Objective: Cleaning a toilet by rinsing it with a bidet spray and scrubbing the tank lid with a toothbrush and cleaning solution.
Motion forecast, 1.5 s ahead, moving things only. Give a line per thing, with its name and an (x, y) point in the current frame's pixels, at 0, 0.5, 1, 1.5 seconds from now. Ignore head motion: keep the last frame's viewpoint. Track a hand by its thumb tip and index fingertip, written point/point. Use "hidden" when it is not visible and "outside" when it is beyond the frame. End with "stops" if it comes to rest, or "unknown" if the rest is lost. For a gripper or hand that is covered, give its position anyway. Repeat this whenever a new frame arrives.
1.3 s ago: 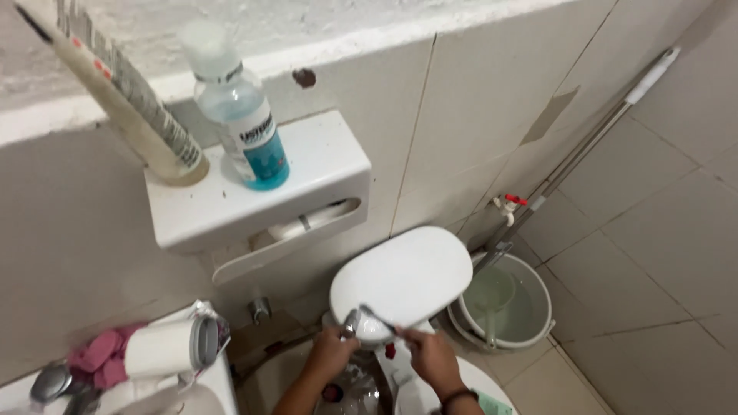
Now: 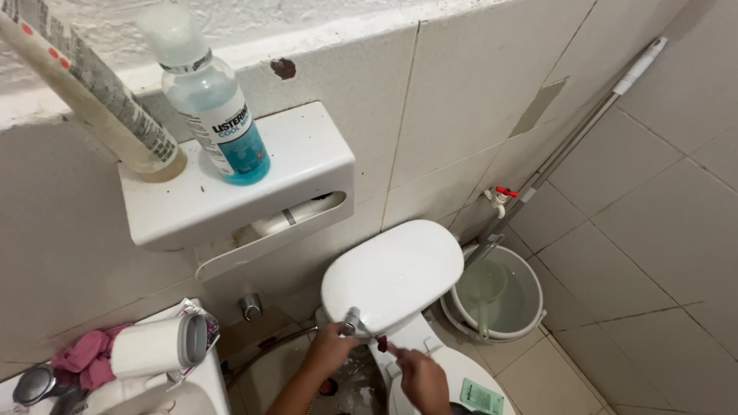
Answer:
toothbrush: (385, 342) (413, 341) (393, 340) (456, 303)
right hand: (413, 354)/(406, 344) (423, 363)/(418, 350) (426, 356)/(421, 340) (458, 327)/(453, 314)

